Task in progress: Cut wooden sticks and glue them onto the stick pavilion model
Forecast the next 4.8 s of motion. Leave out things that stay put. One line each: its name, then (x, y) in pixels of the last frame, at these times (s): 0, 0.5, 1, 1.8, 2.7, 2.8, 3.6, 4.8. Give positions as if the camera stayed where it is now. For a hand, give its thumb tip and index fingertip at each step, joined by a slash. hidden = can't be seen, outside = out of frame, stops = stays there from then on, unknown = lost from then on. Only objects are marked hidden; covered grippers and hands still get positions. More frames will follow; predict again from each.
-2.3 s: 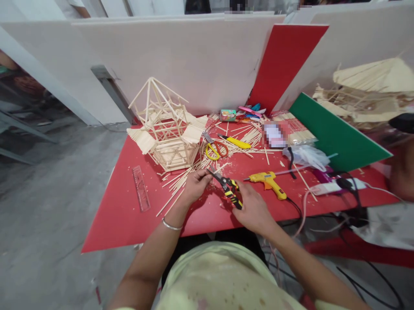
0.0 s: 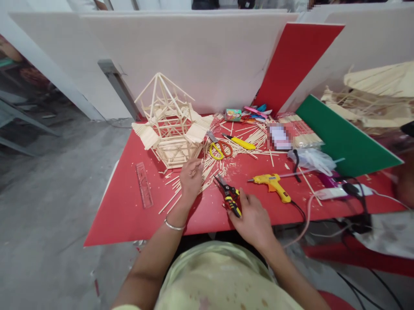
black and yellow cutting pliers: (230, 195) (217, 197) stops
yellow hot glue gun: (271, 182) (271, 182) (270, 181) hidden (194, 123) (194, 123) (195, 122) (256, 176)
short wooden stick piece: (200, 164) (182, 159) (178, 149) (172, 145) (170, 143) (170, 143) (169, 142) hidden
left hand: (204, 164)/(205, 162) (186, 157)/(185, 158) (179, 152)/(181, 155) (172, 145)/(173, 149) (171, 145)/(174, 147) (171, 145)/(174, 147) (171, 144)/(170, 148) (210, 188)/(208, 190)
right hand: (232, 208)/(241, 190) (217, 199)/(222, 184) (275, 191)/(278, 189) unknown

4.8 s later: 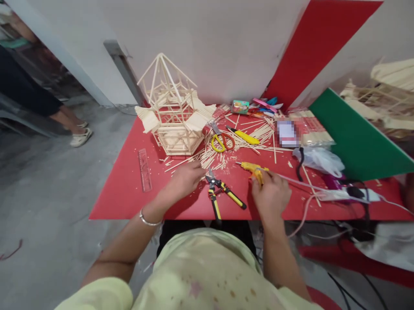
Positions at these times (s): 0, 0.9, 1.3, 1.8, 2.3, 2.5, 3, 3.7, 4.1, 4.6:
yellow hot glue gun: (256, 171) (255, 174) (255, 174) (255, 174) (255, 174) (255, 174) (256, 171) (233, 118) (189, 111) (184, 111)
short wooden stick piece: hidden hidden hidden hidden (216, 183) (213, 177) (185, 157) (168, 134) stops
left hand: (206, 177)/(205, 180) (222, 226)/(220, 202) (222, 230)/(218, 201) (223, 231)/(220, 200) (217, 187)/(223, 189) (214, 182)/(217, 184) (186, 160)/(188, 159) (170, 134)/(172, 136) (166, 132)/(171, 139) (166, 133)/(170, 138)
right hand: (252, 175)/(253, 170) (222, 178)/(217, 177) (217, 179)/(214, 180) (220, 178)/(217, 178) (220, 195)/(212, 191) (225, 196)/(222, 183) (256, 183)/(262, 176) (212, 136)/(228, 133) (191, 121)/(199, 108) (189, 120)/(194, 109)

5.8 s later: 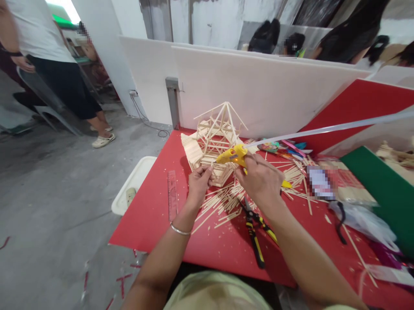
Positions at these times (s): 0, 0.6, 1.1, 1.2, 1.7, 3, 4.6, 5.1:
yellow hot glue gun: (234, 155) (239, 152) (237, 151) (237, 151) (237, 151) (236, 151) (278, 205) (283, 210)
left hand: (213, 167)/(213, 172) (215, 165)/(213, 172) (214, 165)/(215, 170) (214, 165)/(215, 169) (215, 168)/(218, 173) (212, 166)/(219, 171) (257, 210)/(257, 219) (254, 217)/(249, 221)
right hand: (242, 165)/(244, 152) (245, 163)/(249, 151) (243, 161)/(247, 152) (243, 162)/(247, 151) (244, 162)/(247, 149) (243, 162)/(246, 148) (293, 224)/(294, 226) unknown

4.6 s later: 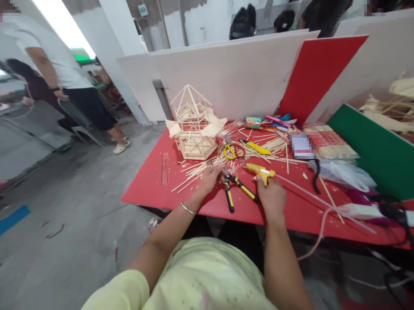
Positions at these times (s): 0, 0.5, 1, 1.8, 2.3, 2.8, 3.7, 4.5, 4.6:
clear plastic ruler: (165, 169) (165, 169) (165, 169) (165, 169) (165, 169) (166, 174) (153, 157) (177, 141) (190, 161)
left hand: (222, 164)/(227, 175) (220, 170)/(221, 178) (223, 179)/(226, 175) (186, 166)/(183, 159) (196, 174)/(193, 171) (170, 166)/(167, 162) (149, 150)/(153, 155) (171, 140)/(175, 139) (181, 162)/(183, 155)

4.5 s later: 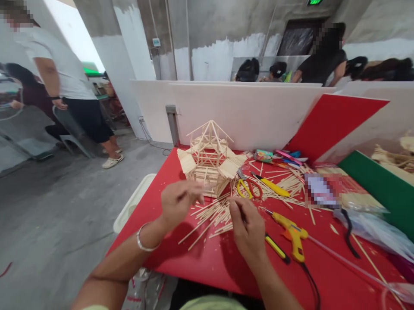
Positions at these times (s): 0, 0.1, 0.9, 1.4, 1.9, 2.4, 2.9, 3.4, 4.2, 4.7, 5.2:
clear plastic ruler: (202, 189) (216, 215) (225, 201) (210, 197) stops
left hand: (200, 194)/(203, 191) (210, 226)/(217, 219) (217, 220)/(212, 221) (210, 200)/(210, 213) (209, 199)/(211, 210) stops
right hand: (233, 208)/(225, 201) (234, 214)/(218, 213) (222, 201)/(226, 215) (209, 194)/(215, 206) (208, 194)/(213, 206) stops

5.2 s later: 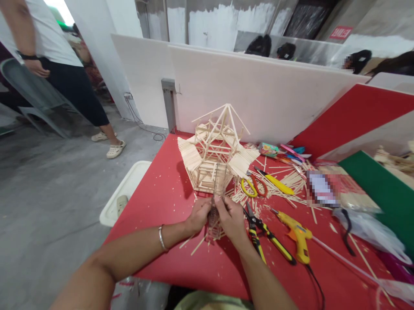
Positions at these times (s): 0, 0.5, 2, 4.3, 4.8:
clear plastic ruler: (217, 201) (217, 202) (215, 201) (207, 215) (206, 230)
left hand: (215, 201)/(218, 212) (215, 201)/(218, 211) (214, 200)/(219, 207) (175, 191)/(174, 183) (181, 244)/(188, 218)
right hand: (216, 198)/(218, 209) (217, 199)/(217, 209) (215, 199)/(216, 209) (212, 224)/(206, 221) (215, 242)/(205, 235)

